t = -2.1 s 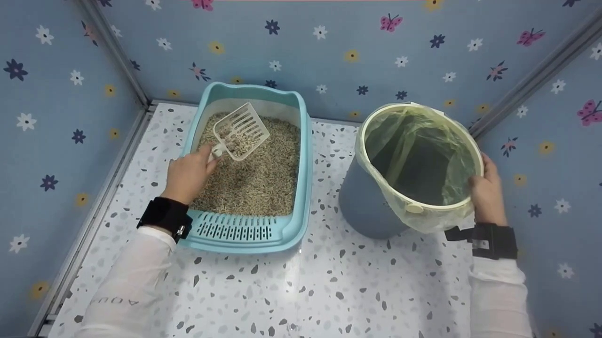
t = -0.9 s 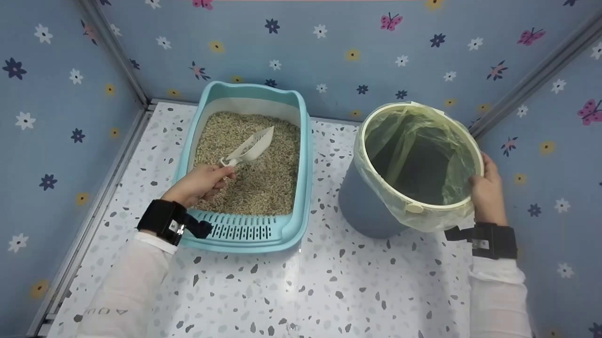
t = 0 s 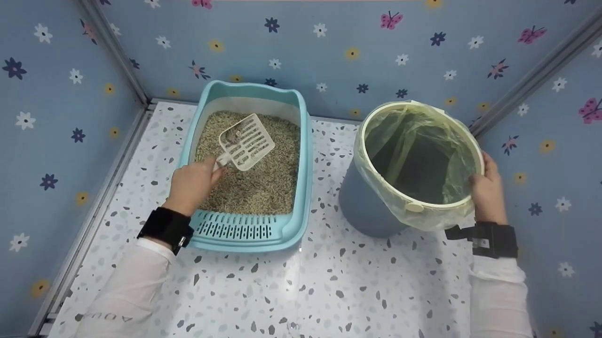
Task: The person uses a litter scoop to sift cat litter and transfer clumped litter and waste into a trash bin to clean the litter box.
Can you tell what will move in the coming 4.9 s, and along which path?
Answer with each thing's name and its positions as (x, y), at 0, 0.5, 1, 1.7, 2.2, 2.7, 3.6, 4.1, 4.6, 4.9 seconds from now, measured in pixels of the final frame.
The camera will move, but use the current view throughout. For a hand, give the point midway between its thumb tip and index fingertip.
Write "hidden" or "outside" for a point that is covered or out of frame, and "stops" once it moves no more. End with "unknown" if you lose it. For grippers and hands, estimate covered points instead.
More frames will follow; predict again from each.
white slotted litter scoop: (245, 144) (247, 145) (241, 139) (299, 109) (368, 112) (411, 135) (337, 89) (274, 111) (265, 173) (272, 193)
left hand: (213, 163) (214, 163) (217, 159) (269, 133) (329, 131) (362, 138) (295, 115) (248, 133) (246, 175) (249, 192)

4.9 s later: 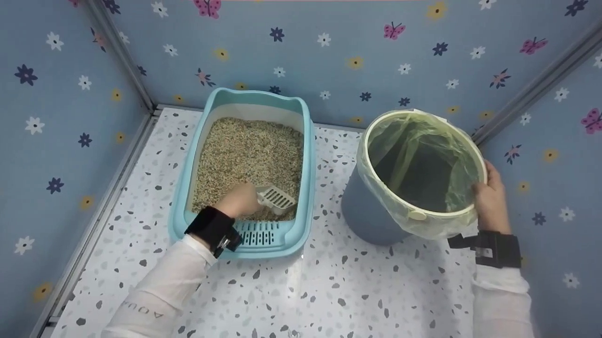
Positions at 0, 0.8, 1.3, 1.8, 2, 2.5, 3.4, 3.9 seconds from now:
white slotted litter scoop: (275, 199) (283, 182) (285, 173) (285, 166) (284, 164) (276, 149) (255, 120) (251, 119)
left hand: (252, 198) (264, 189) (265, 182) (266, 178) (267, 180) (261, 169) (236, 150) (229, 151)

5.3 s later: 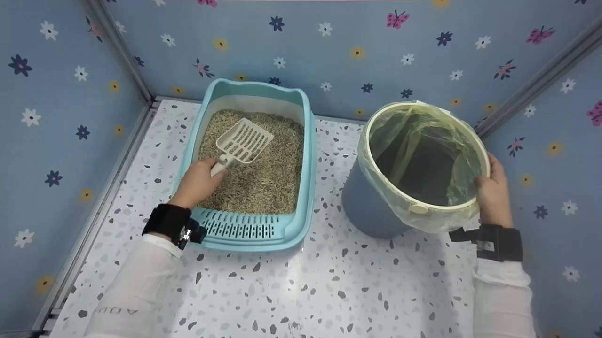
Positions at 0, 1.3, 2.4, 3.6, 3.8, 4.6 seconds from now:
white slotted litter scoop: (243, 143) (271, 122) (398, 129) (381, 123) (341, 116) (223, 157)
left hand: (218, 164) (245, 145) (351, 142) (329, 143) (297, 142) (197, 180)

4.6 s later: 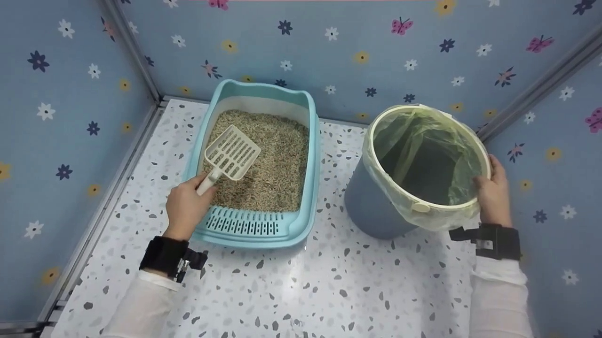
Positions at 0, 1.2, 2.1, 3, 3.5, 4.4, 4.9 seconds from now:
white slotted litter scoop: (230, 155) (224, 170) (223, 174) (225, 178) (230, 185) (244, 197) (249, 198)
turquoise litter box: (253, 165) (253, 165) (252, 164) (256, 166) (262, 169) (269, 174) (270, 175)
left hand: (205, 176) (199, 185) (200, 188) (204, 196) (213, 206) (233, 220) (235, 220)
right hand: (478, 161) (247, 220) (219, 222) (224, 227) (237, 232) (263, 241) (267, 242)

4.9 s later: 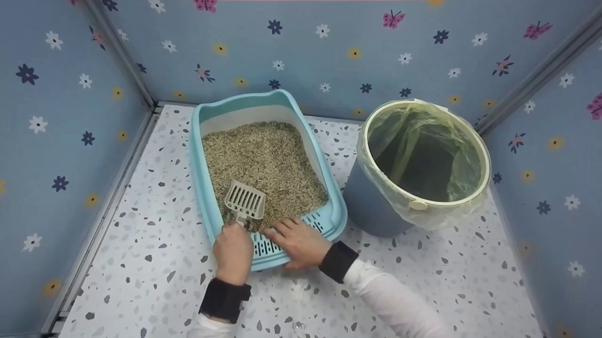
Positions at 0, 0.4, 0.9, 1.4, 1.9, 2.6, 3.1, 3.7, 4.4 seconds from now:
white slotted litter scoop: (245, 202) (242, 184) (237, 167) (235, 166) (232, 167) (230, 169) (230, 170) (229, 170) (221, 146)
turquoise litter box: (265, 177) (265, 179) (264, 178) (264, 177) (262, 177) (258, 178) (254, 176) stops
left hand: (231, 224) (216, 199) (211, 177) (209, 177) (210, 180) (214, 182) (217, 185) (216, 185) (205, 151)
right hand: (265, 245) (244, 248) (218, 242) (218, 243) (220, 244) (224, 245) (225, 245) (227, 244) (206, 208)

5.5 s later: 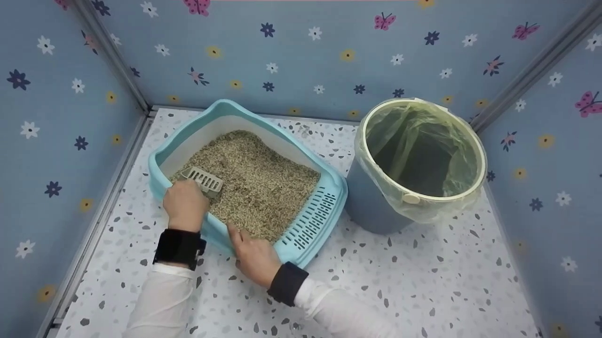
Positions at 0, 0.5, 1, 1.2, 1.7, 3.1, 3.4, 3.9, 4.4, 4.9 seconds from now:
white slotted litter scoop: (203, 181) (204, 187) (207, 191) (211, 190) (218, 193) (234, 202) (227, 205) (209, 205) (204, 203) (202, 200)
left hand: (192, 195) (196, 202) (203, 207) (204, 208) (210, 215) (223, 223) (208, 219) (183, 216) (177, 210) (178, 205)
right hand: (227, 236) (235, 241) (245, 243) (248, 243) (257, 246) (276, 244) (274, 244) (313, 217) (457, 164) (482, 152)

